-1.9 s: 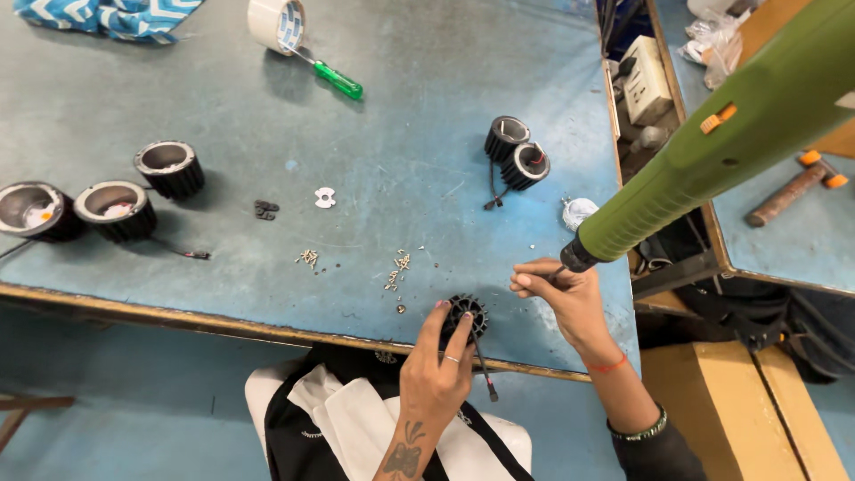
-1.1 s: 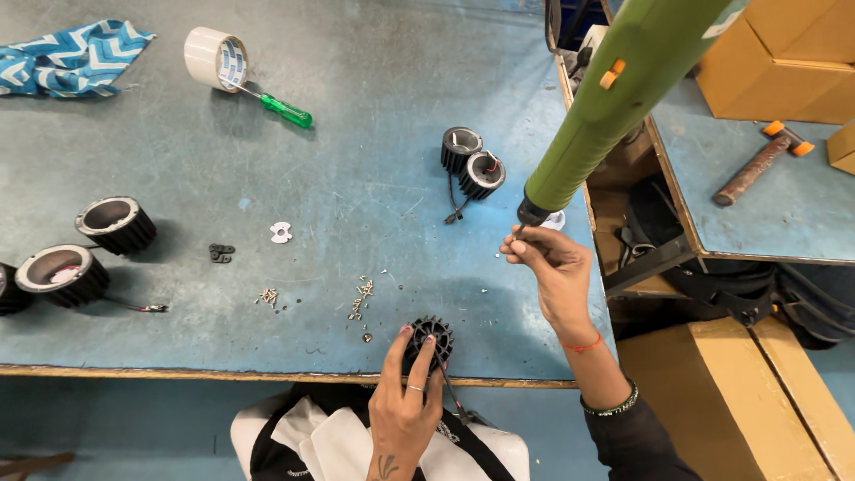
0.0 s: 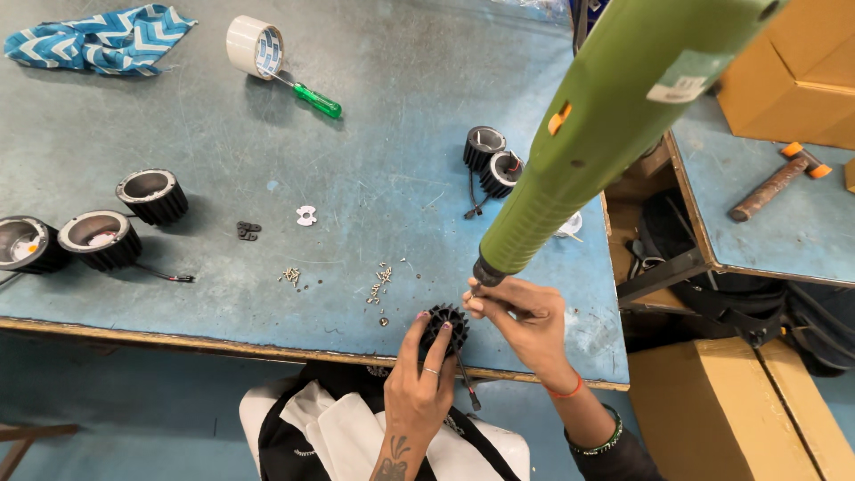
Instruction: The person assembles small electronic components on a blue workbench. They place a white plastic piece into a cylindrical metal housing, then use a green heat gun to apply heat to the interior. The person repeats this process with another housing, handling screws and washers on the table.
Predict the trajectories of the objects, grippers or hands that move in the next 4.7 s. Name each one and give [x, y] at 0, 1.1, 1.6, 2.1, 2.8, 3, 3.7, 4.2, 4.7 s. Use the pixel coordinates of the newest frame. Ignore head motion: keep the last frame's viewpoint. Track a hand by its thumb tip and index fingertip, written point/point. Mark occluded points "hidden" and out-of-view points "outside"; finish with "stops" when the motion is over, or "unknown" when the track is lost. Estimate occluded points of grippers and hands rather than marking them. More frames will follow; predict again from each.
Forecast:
green electric screwdriver: [601, 120] [553, 89] [566, 76] [592, 92] [643, 216] [608, 228] [638, 235] [599, 245] [529, 250]
right hand: [479, 300]/[474, 283] [450, 274]/[451, 258] [465, 252]/[467, 241] [537, 228]/[517, 198] [655, 294]/[548, 250] [607, 294]/[527, 220] [634, 299]/[549, 249] [585, 296]/[524, 251] [520, 312]/[477, 256]

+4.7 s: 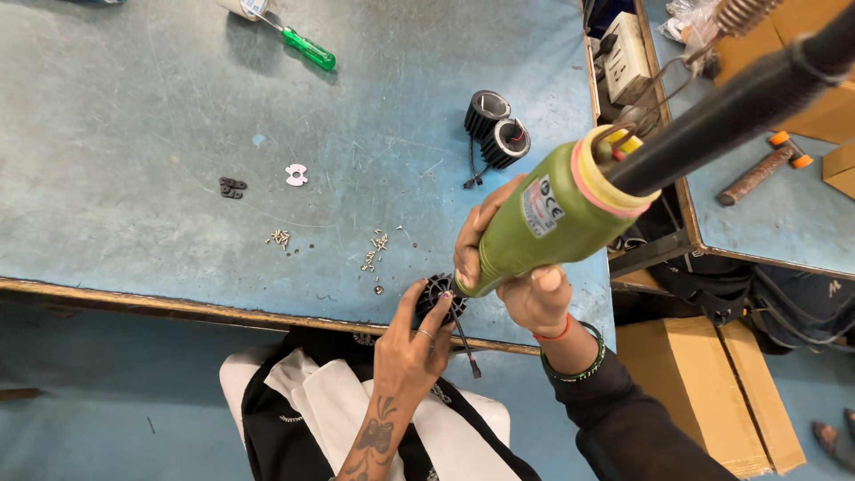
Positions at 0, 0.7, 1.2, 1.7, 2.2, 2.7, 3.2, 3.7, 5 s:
green electric screwdriver: [548, 216] [658, 194] [635, 201] [596, 195] [558, 211] [528, 230] [529, 231] [541, 228] [630, 211]
left hand: [450, 323]/[446, 293] [421, 318]/[416, 282] [376, 258]/[373, 254] [385, 243]/[379, 239] [378, 278]/[380, 275] [410, 278]/[420, 301] [404, 277]/[416, 300] [402, 279]/[419, 305] [449, 324]/[425, 295]
right hand: [543, 278]/[491, 221] [673, 238]/[585, 203] [645, 247]/[566, 214] [627, 214]/[567, 198] [572, 189]/[553, 182] [548, 210]/[520, 204] [552, 217]/[517, 209] [589, 230]/[513, 222] [635, 267]/[550, 213]

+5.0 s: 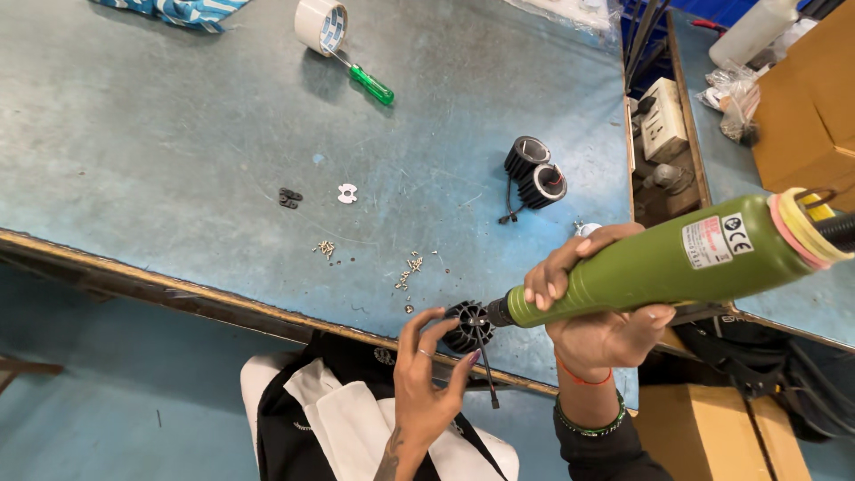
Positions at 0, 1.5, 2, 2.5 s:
green electric screwdriver: [668, 263] [614, 266] [673, 244] [672, 258]
left hand: [471, 354]/[452, 322] [486, 350]/[462, 294] [485, 347]/[459, 289] [466, 332]/[439, 286]
right hand: [671, 317]/[587, 256] [613, 315]/[542, 263] [688, 291]/[607, 231] [674, 308]/[610, 244]

